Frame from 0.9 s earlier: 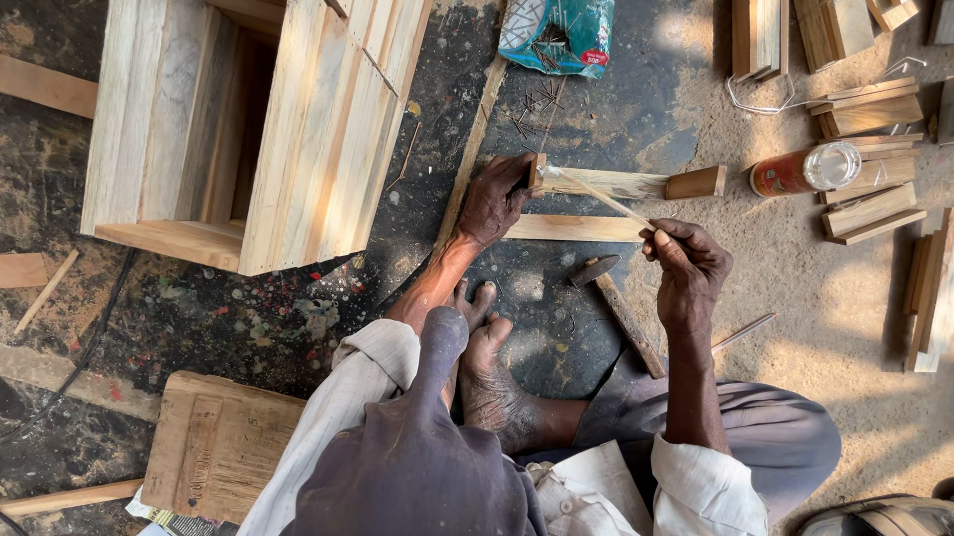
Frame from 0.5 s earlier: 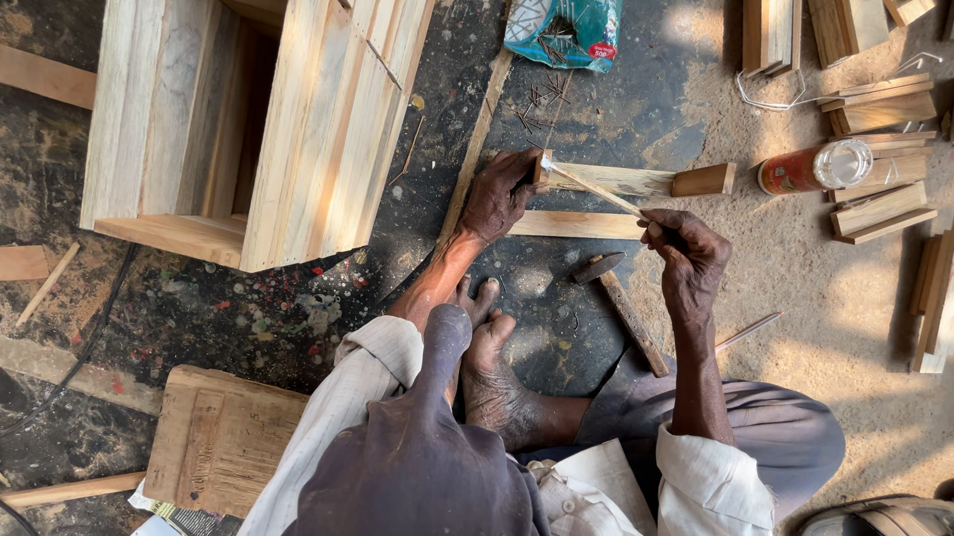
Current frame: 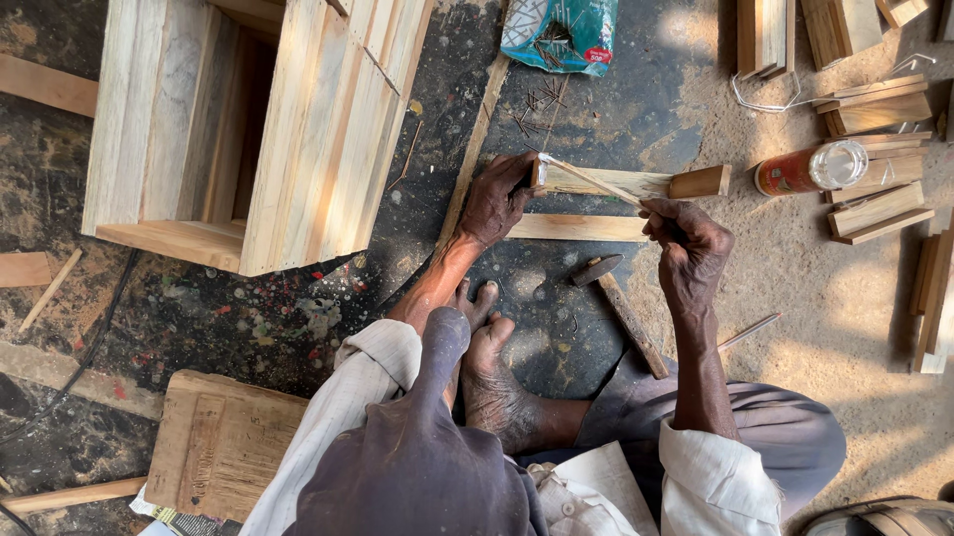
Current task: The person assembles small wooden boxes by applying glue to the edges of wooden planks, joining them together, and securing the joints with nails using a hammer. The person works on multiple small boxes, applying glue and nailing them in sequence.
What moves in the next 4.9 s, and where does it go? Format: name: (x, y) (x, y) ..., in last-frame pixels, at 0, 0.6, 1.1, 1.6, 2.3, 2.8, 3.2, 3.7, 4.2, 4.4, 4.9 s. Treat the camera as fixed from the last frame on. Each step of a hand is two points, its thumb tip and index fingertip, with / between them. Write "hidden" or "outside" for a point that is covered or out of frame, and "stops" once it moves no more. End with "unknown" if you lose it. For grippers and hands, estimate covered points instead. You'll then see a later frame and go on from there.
thin wooden glue stick: (614, 192) (613, 193) (761, 218) (762, 230) (762, 221) (764, 222) (767, 212) (756, 241) (829, 155) (833, 160) (847, 174)
U-shaped wooden frame with two end blocks: (629, 182) (629, 182) (619, 183) (610, 184) (605, 185) (606, 184) (604, 184) (599, 185) stops
left hand: (537, 184)/(538, 154) (539, 184)/(539, 153) (532, 184)/(538, 155) (531, 183)/(534, 160) (530, 186)/(532, 164) (532, 189)/(531, 164) (527, 190)/(530, 166) stops
right hand: (661, 213)/(649, 200) (662, 215)/(651, 205) (778, 267)/(793, 242) (782, 273)/(788, 258) (789, 268)/(786, 249) (788, 270)/(789, 250) (793, 256)/(793, 239) (788, 279)/(786, 266) (835, 209)/(850, 194) (830, 215)/(851, 197) (704, 250)/(739, 225)

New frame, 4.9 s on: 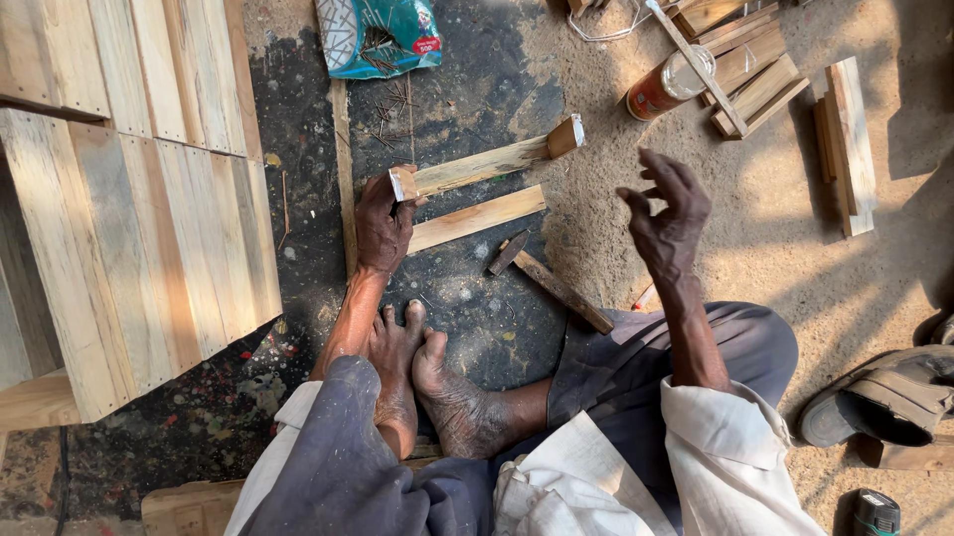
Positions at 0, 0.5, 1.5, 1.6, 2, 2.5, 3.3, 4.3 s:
U-shaped wooden frame with two end blocks: (484, 165) (463, 180) (438, 186) (438, 186) (438, 186) (421, 192) (428, 192) (432, 184)
hammer with wooden handle: (555, 286) (555, 286) (555, 286) (555, 286) (555, 286) (536, 292) (558, 235) (560, 236)
left hand: (423, 195)/(415, 174) (393, 201)/(389, 182) (406, 271)/(393, 244) (406, 272)/(394, 244) (395, 281)/(389, 251) (500, 204)/(500, 158) (504, 197)/(507, 163) (503, 187)/(510, 156)
right hand: (615, 188)/(635, 153) (537, 178)/(537, 151) (541, 228)/(539, 206) (546, 228)/(544, 207) (542, 228)/(535, 215) (527, 313)/(534, 275) (540, 244)/(558, 214) (544, 235)/(546, 215)

